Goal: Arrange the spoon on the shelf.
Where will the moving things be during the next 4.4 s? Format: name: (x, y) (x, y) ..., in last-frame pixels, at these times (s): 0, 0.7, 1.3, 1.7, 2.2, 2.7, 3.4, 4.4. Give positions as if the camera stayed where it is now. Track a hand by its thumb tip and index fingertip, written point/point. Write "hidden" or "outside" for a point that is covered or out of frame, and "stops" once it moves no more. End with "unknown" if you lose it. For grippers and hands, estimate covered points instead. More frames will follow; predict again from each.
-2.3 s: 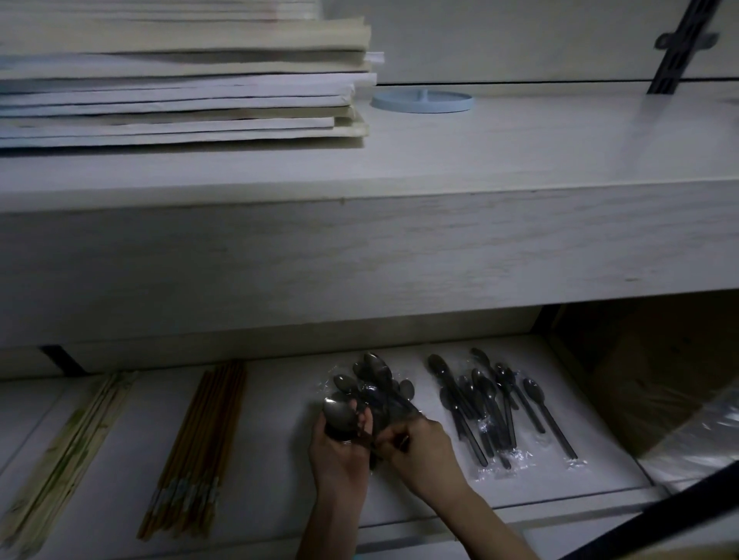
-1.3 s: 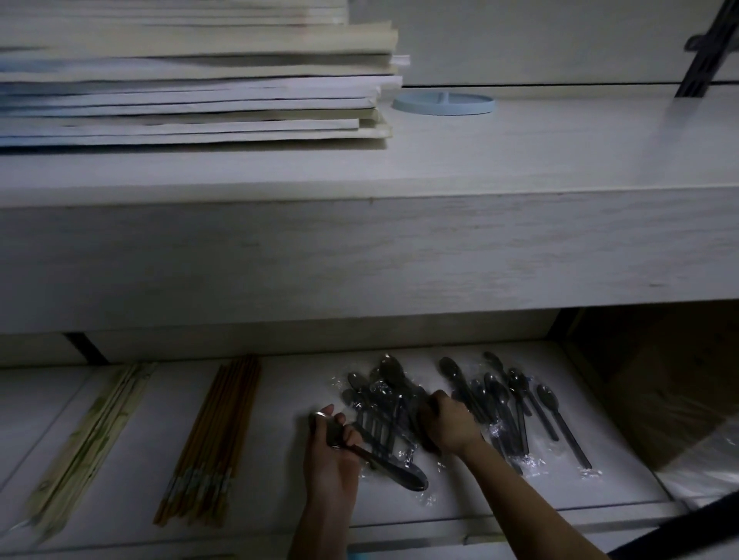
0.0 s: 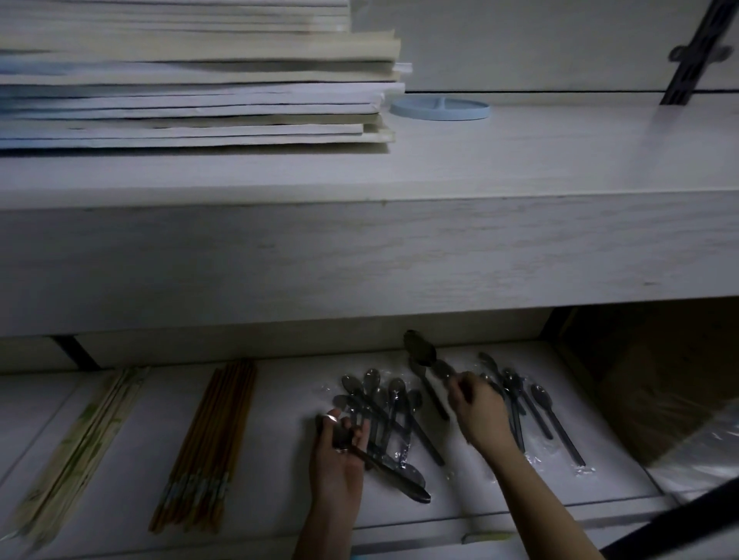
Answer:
stack of metal spoons: (372, 460) (363, 465) (370, 466) (376, 463) (377, 456) (387, 457) (385, 446) (423, 463)
left hand: (332, 413)/(345, 409) (322, 422)/(346, 417) (336, 416)/(347, 402) (339, 417)/(361, 402) (340, 404)/(350, 401) (345, 409)/(363, 401) (334, 409)/(352, 398) (393, 410)/(402, 410)
right hand: (450, 380)/(445, 387) (374, 465)/(357, 452) (382, 470)/(384, 494) (392, 460)/(378, 488) (400, 456)/(409, 491) (401, 459)/(396, 494) (409, 454)/(414, 469) (441, 465)/(450, 495)

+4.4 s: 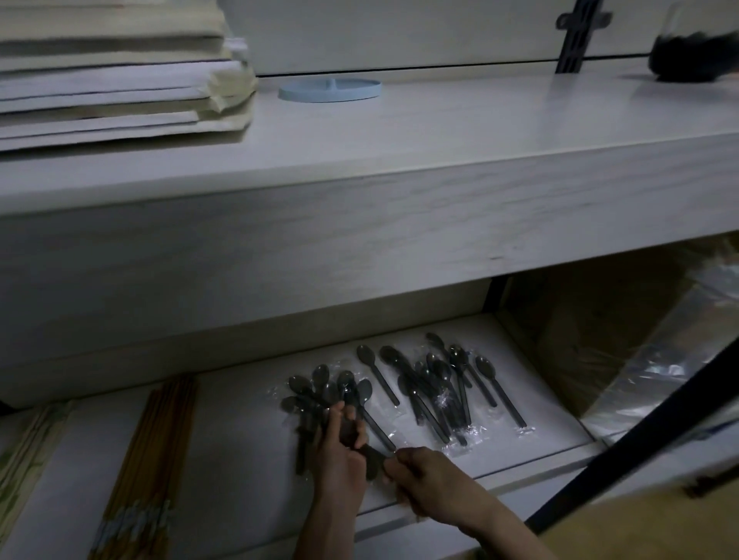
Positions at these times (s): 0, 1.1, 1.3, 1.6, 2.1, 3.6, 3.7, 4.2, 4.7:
stack of metal spoons: (367, 454) (371, 457) (352, 469) (291, 494) (272, 500) (273, 487) (270, 478) (257, 438) (239, 443)
bunch of wrapped black plastic spoons: (406, 395) (406, 395) (406, 395) (400, 396) (405, 393) (400, 397) (398, 397) (390, 399) (390, 399)
left hand: (338, 404)/(345, 403) (341, 421)/(354, 417) (306, 434)/(319, 434) (230, 471)/(245, 464) (212, 470)/(225, 466) (238, 436)/(253, 436) (241, 423)/(257, 424) (239, 398)/(246, 396) (229, 450)/(245, 447)
right hand: (384, 453)/(391, 481) (386, 454)/(385, 465) (362, 480)/(370, 484) (311, 436)/(323, 395) (376, 399)/(367, 373) (408, 392)/(408, 375) (349, 417)/(341, 424) (257, 456)/(245, 472) (234, 472)/(231, 489)

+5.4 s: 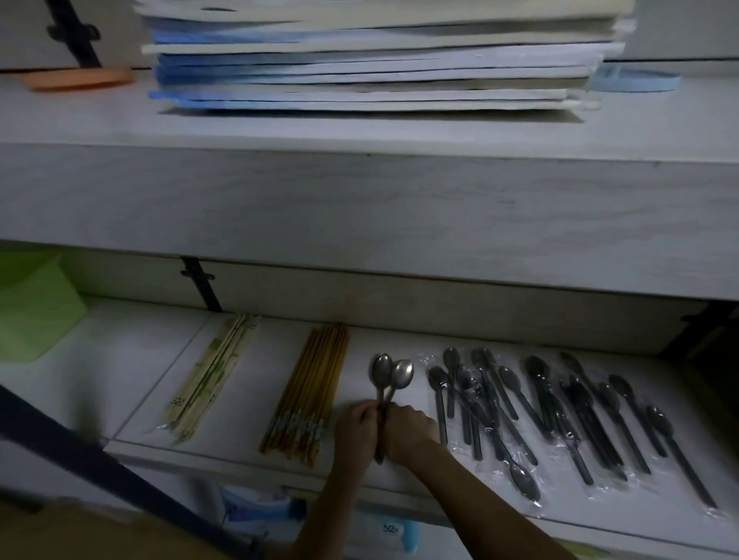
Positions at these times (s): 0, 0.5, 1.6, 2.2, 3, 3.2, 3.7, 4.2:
bunch of wrapped black plastic spoons: (537, 413) (537, 413) (530, 409) (532, 406) (531, 399) (530, 400) (544, 410) (532, 410)
left hand: (369, 408)/(383, 413) (368, 411)/(379, 402) (456, 410)/(438, 393) (444, 400)/(435, 414) (444, 390)/(436, 389) (433, 399)/(420, 383) (472, 413)/(453, 408) (485, 404)/(496, 401)
right hand: (380, 419)/(385, 414) (374, 413)/(379, 414) (481, 402)/(478, 394) (496, 387)/(503, 386) (520, 376)/(524, 380) (530, 370)/(532, 371) (563, 393)/(553, 393) (487, 404)/(471, 409)

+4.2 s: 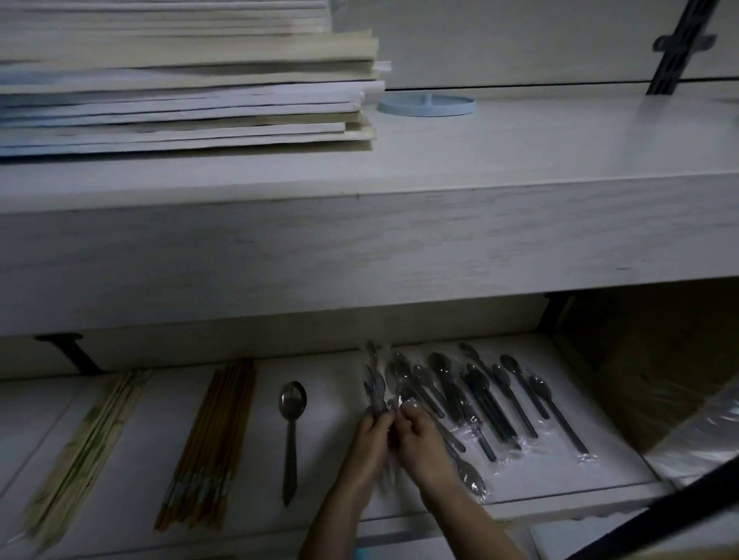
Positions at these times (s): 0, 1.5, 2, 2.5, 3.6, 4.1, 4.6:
bunch of wrapped black plastic spoons: (433, 406) (366, 446) (373, 443) (344, 452) (359, 456) (336, 454) (340, 453)
left hand: (391, 412)/(401, 406) (401, 446)/(398, 447) (400, 422)/(388, 437) (359, 415)/(358, 431) (382, 443)/(387, 442) (360, 427)/(347, 441) (361, 427)/(349, 443)
right hand: (392, 411)/(378, 419) (360, 359)/(351, 344) (368, 372)/(361, 377) (440, 449)/(456, 441) (416, 393)/(418, 381) (409, 413)/(424, 409) (418, 404)/(419, 381)

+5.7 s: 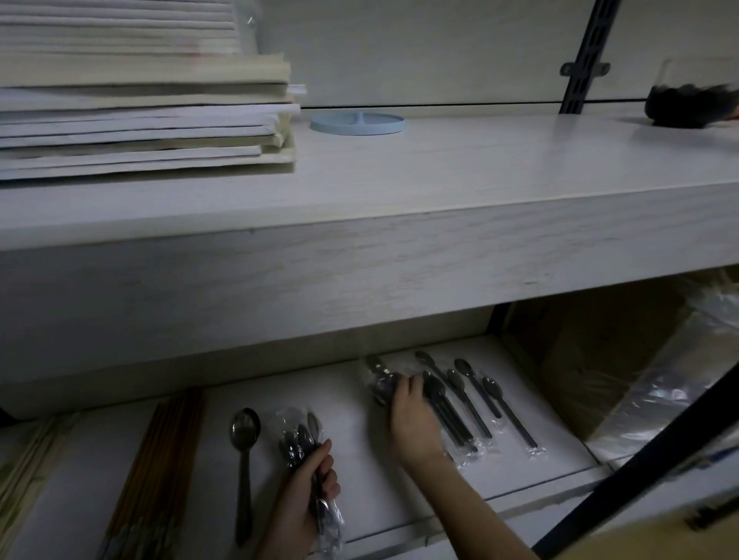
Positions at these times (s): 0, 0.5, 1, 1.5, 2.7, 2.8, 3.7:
bunch of wrapped black plastic spoons: (313, 473) (317, 471) (339, 466) (360, 455) (346, 449) (347, 451) (349, 390)
left hand: (334, 442)/(322, 458) (339, 444)/(327, 463) (361, 439)/(349, 454) (380, 430)/(367, 440) (367, 430)/(370, 430) (366, 432)/(369, 432) (348, 381)/(352, 374)
right hand: (393, 401)/(397, 379) (416, 414)/(432, 403) (421, 413)/(430, 399) (415, 397)/(425, 389) (432, 389)/(446, 380) (431, 382)/(441, 372) (342, 389)/(340, 368)

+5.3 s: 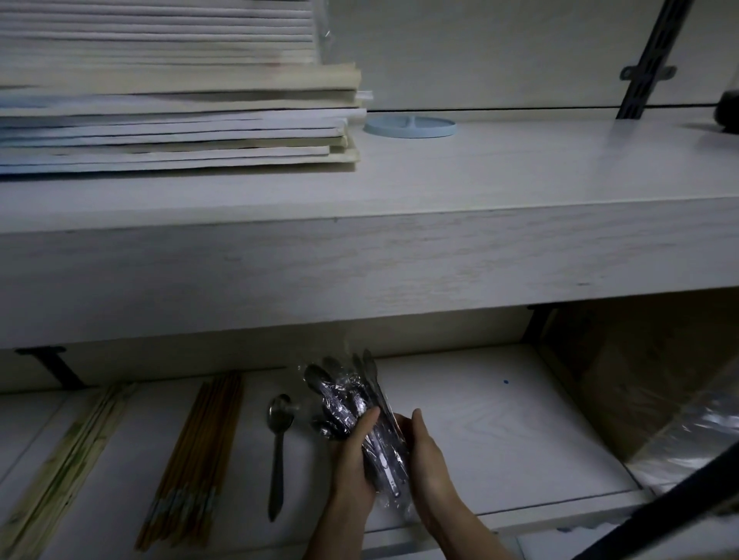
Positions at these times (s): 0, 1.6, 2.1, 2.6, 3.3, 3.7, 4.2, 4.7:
bunch of wrapped black plastic spoons: (364, 427) hidden (379, 422) (416, 431) (431, 426) (435, 421) (438, 418) (428, 422)

